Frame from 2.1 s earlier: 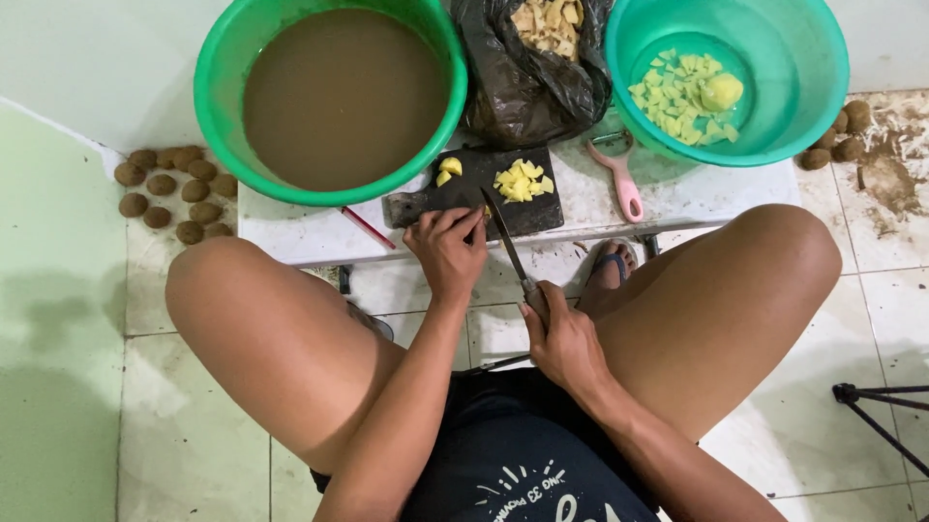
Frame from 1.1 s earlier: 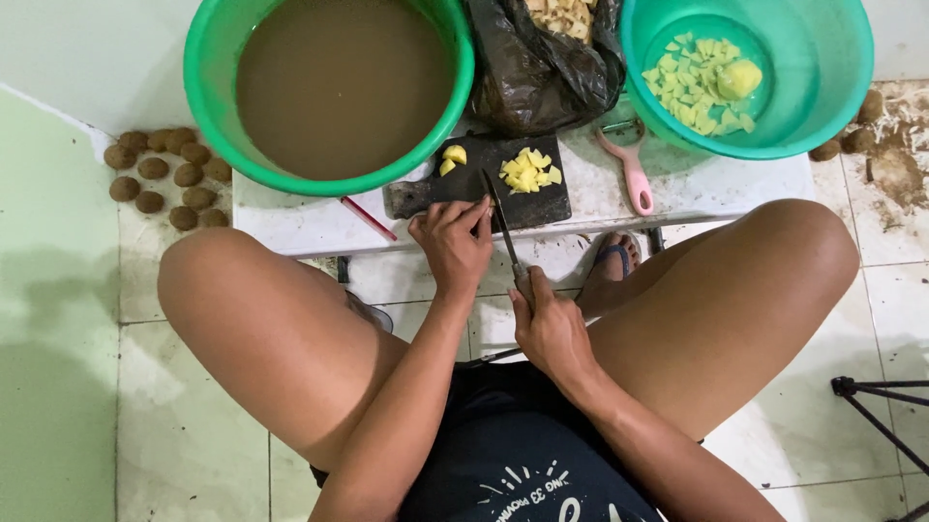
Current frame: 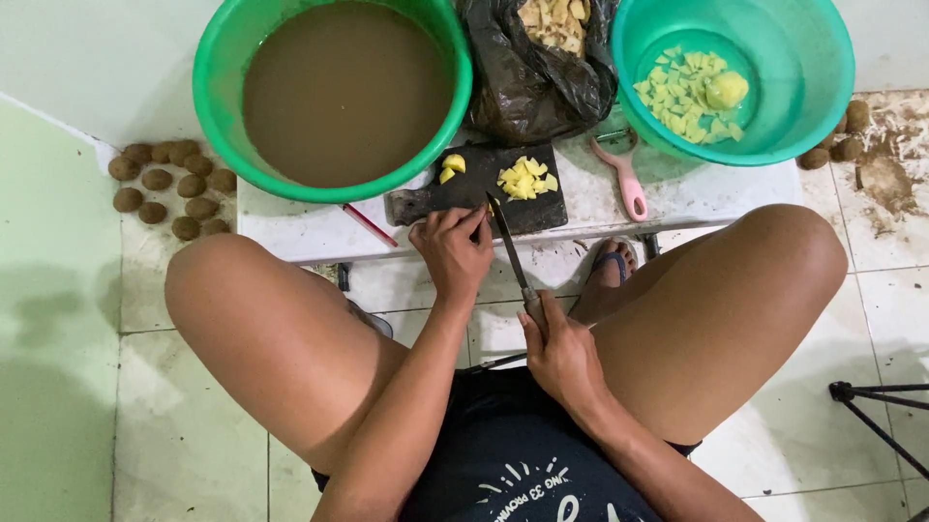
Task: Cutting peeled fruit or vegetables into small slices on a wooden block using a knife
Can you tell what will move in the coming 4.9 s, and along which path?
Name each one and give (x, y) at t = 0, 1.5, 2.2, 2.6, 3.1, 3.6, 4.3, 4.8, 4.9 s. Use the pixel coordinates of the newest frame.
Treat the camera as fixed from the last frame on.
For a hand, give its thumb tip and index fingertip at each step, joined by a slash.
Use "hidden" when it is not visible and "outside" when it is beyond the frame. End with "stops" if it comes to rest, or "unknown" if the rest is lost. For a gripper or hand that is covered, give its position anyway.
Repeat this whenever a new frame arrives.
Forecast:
kitchen knife with grey handle: (520, 273) (532, 281) (523, 279) (515, 273) (530, 265) (554, 253) (580, 251) (515, 272) (515, 271)
left hand: (482, 219)/(486, 207) (483, 215)/(485, 205) (480, 217)/(484, 207) (481, 215)/(483, 206) (483, 214)/(483, 206) (539, 239)/(537, 226) (487, 216)/(476, 190) (477, 219)/(480, 214) (478, 218)/(481, 214)
right hand: (517, 317)/(532, 294) (534, 328)/(551, 305) (526, 325)/(539, 301) (514, 316)/(532, 293) (529, 307)/(545, 285) (569, 306)/(576, 264) (588, 312)/(601, 279) (520, 317)/(532, 288) (521, 315)/(533, 287)

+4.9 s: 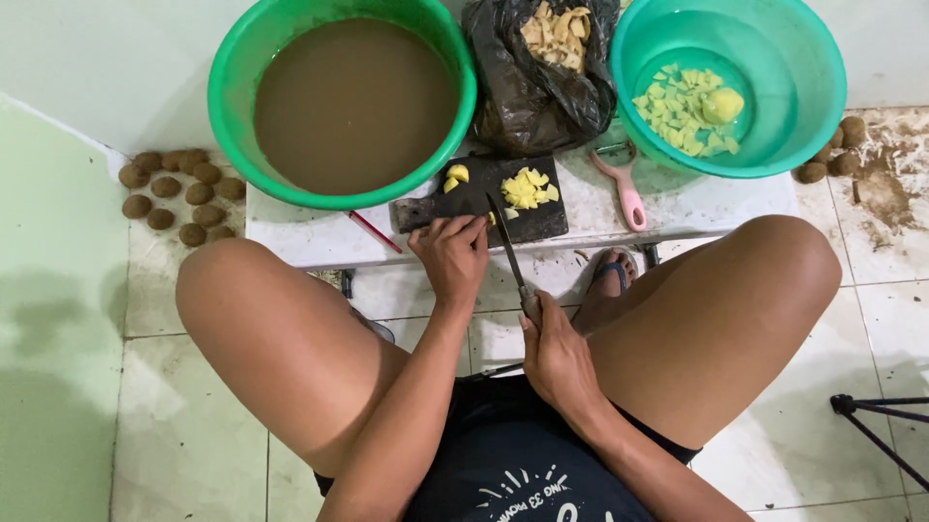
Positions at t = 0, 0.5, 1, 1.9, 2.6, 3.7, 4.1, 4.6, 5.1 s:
right hand: (524, 319)/(536, 291) (520, 317)/(531, 291) (514, 302)/(525, 278) (536, 336)/(546, 311) (524, 325)/(537, 297) (533, 334)/(545, 304) (528, 329)/(539, 299) (520, 313)/(534, 287) (525, 326)/(537, 297)

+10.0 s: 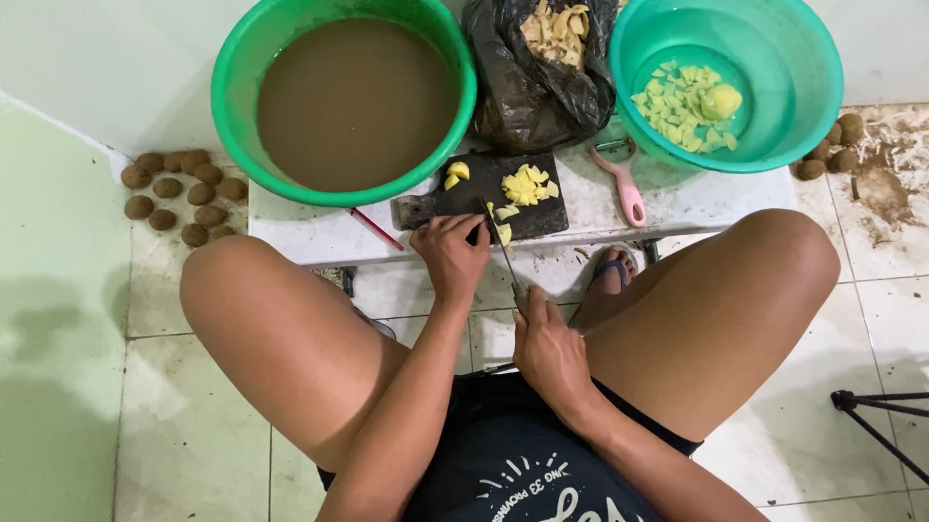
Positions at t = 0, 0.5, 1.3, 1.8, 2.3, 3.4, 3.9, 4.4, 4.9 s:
kitchen knife with grey handle: (514, 277) (521, 285) (526, 272) (522, 276) (518, 274) (522, 281) (516, 276) (535, 278) (524, 270)
left hand: (483, 223)/(484, 217) (484, 220)/(485, 216) (483, 223)/(483, 218) (482, 220)/(484, 218) (481, 221)/(483, 217) (480, 221)/(481, 217) (481, 223)/(484, 218) (482, 218)/(482, 216) (458, 222)/(469, 205)
right hand: (519, 316)/(533, 289) (530, 330)/(545, 303) (533, 318)/(544, 290) (533, 319)/(543, 291) (523, 317)/(535, 290) (529, 325)/(541, 297) (522, 319)/(536, 293) (543, 321)/(555, 294) (541, 312)/(547, 279)

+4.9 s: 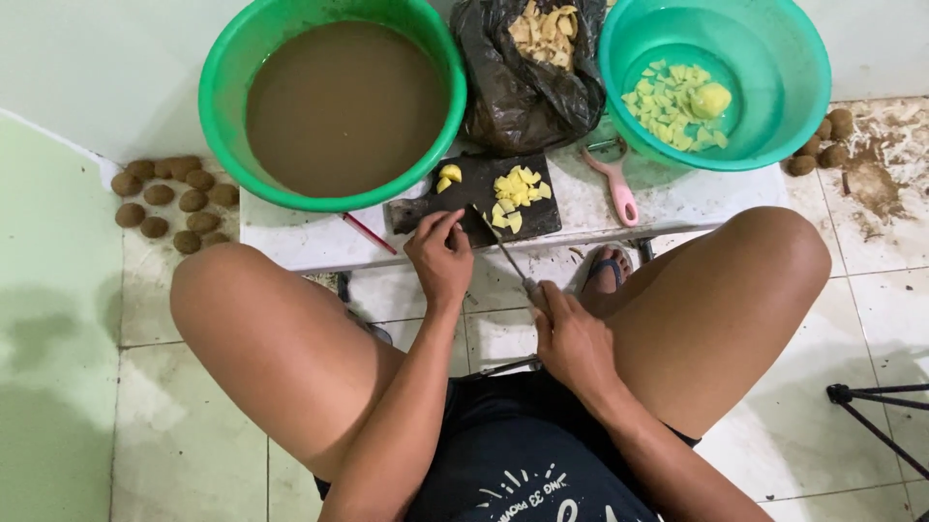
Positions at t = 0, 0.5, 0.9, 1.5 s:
kitchen knife with grey handle: (521, 274) (549, 232) (584, 238) (611, 241)
left hand: (454, 227)/(465, 210) (480, 234)/(492, 223) (551, 231)/(545, 209) (498, 211)/(490, 192)
right hand: (539, 316)/(545, 283) (575, 260)/(576, 232) (619, 275)/(615, 245) (667, 290)/(660, 247)

